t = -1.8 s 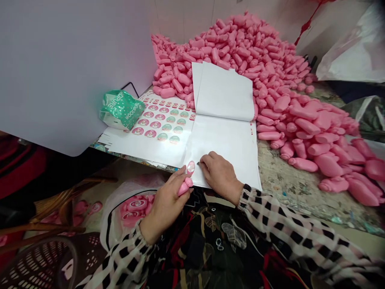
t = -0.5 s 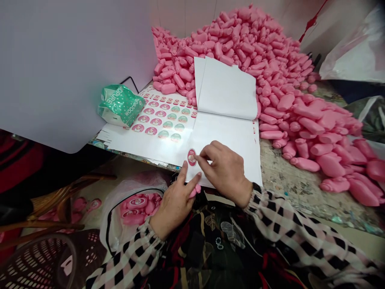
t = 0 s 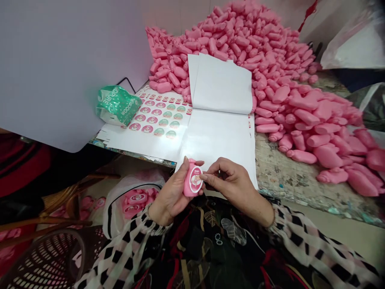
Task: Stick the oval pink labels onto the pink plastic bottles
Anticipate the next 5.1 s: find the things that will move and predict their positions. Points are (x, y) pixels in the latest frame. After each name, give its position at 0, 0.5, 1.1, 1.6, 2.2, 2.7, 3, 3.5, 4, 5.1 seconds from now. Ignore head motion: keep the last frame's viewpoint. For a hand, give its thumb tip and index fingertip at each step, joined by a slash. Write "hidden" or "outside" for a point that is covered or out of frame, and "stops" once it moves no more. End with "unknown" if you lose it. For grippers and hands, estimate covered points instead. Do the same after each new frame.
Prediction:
pink plastic bottle: (192, 180) (202, 181) (204, 183) (209, 196) hidden hidden hidden hidden hidden hidden
oval pink label: (196, 179) (204, 183) (206, 189) (210, 200) hidden hidden hidden hidden hidden hidden
white backing sheet: (219, 143) (219, 143) (219, 143) (219, 143) (219, 143) (219, 143) (217, 145) (217, 144) (221, 143) (232, 141)
left hand: (189, 158)/(204, 164) (195, 159)/(213, 166) (213, 174)/(216, 170) (220, 215)/(218, 170) (153, 201)/(151, 190) (175, 179)/(174, 168) (178, 173)/(177, 167) (177, 176)/(178, 166) (182, 167)/(179, 171) (198, 155)/(193, 159)
right hand: (204, 177)/(208, 179) (213, 180)/(216, 183) (215, 182)/(217, 184) (210, 187)/(210, 189) (205, 198)/(211, 202) (235, 171)/(232, 166) (230, 173)/(228, 166) (230, 175)/(228, 165) (231, 174)/(227, 166) (248, 168)/(243, 171)

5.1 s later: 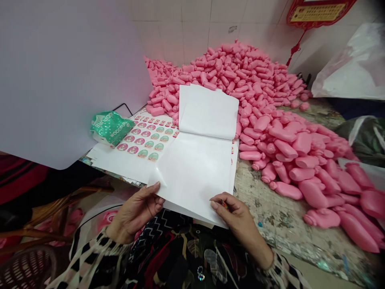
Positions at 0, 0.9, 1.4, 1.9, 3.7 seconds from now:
white backing sheet: (197, 173) (194, 169) (191, 165) (190, 169) (212, 97)
left hand: (163, 185)/(160, 188) (170, 186)/(174, 187) (167, 189)/(171, 193) (111, 128)/(129, 157) (195, 137)/(204, 130)
right hand: (213, 203)/(211, 204) (232, 218)/(222, 208) (231, 209)/(227, 200) (227, 215)/(222, 207) (246, 75)/(247, 79)

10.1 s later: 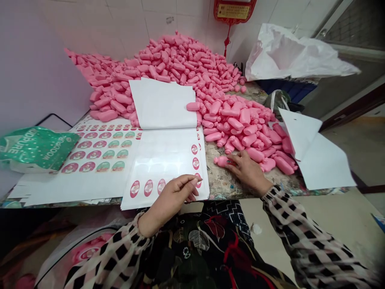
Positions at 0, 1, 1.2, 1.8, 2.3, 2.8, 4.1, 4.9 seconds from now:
pink plastic bottle: (224, 161) (191, 162) (186, 163) (184, 149) (183, 150) (184, 151) (188, 151) (176, 155)
oval pink label: (194, 149) (194, 149) (194, 149) (194, 149) (194, 149) (194, 149) (193, 147) (177, 156)
left hand: (198, 180)/(202, 182) (189, 153)/(196, 156) (185, 149)/(191, 154) (196, 147)/(189, 144) (194, 149)/(189, 146) (194, 149)/(189, 146) (193, 158)/(190, 143) (167, 138)/(181, 143)
right hand: (227, 165)/(227, 157) (197, 165)/(197, 158) (204, 155)/(201, 152) (200, 145)/(202, 147) (200, 144)/(201, 147) (199, 146)/(200, 148) (196, 144)/(200, 148) (182, 152)/(186, 155)

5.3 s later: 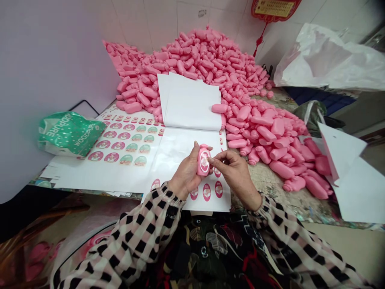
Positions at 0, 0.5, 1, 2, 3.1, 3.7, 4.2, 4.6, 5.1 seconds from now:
pink plastic bottle: (203, 161) (203, 164) (163, 215) hidden hidden hidden hidden hidden hidden
oval pink label: (205, 161) (204, 165) (162, 219) hidden hidden hidden hidden hidden hidden
pink plastic bottle: (238, 144) (238, 144) (238, 144) (210, 178) (210, 173) (210, 174) (211, 175) (211, 172) (200, 170)
left hand: (199, 142)/(211, 149) (217, 170)/(211, 160) (172, 233)/(171, 203) (199, 165)/(220, 181) (215, 180)/(214, 168) (216, 180)/(215, 166) (216, 182)/(216, 164) (220, 183)/(217, 161) (197, 149)/(214, 157)
right hand: (211, 159)/(215, 163) (218, 160)/(221, 160) (227, 160)/(224, 158) (218, 188)/(209, 177) (227, 168)/(226, 169) (227, 167)/(226, 170) (223, 168)/(225, 170) (223, 168)/(225, 173) (226, 167)/(228, 170)

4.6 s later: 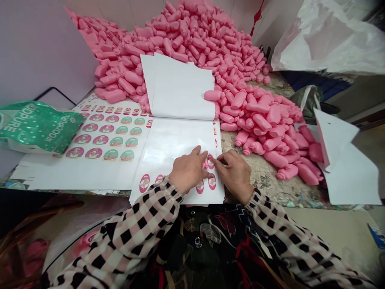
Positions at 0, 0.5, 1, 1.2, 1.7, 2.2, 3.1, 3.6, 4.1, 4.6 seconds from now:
pink plastic bottle: (205, 164) (192, 164) (197, 170) (198, 171) (194, 187) hidden hidden hidden hidden hidden
oval pink label: (211, 161) (209, 162) (199, 171) (199, 171) (194, 189) hidden hidden hidden hidden hidden
pink plastic bottle: (241, 139) (241, 139) (241, 139) (241, 139) (241, 139) (243, 137) (202, 181) stops
left hand: (212, 175)/(210, 153) (186, 141)/(205, 149) (187, 145)/(210, 152) (191, 146)/(211, 154) (210, 193)/(203, 178) (116, 260)/(119, 232) (204, 185)/(203, 178) (207, 187)/(205, 182) (210, 187)/(210, 182) (212, 192)/(210, 175)
right hand: (216, 159)/(218, 164) (218, 159)/(221, 162) (206, 168)/(210, 171) (206, 168)/(209, 173) (198, 177)/(202, 174) (241, 148)/(237, 145) (223, 175)/(221, 176) (222, 177)/(222, 179) (218, 179)/(221, 182) (222, 181)/(223, 186)

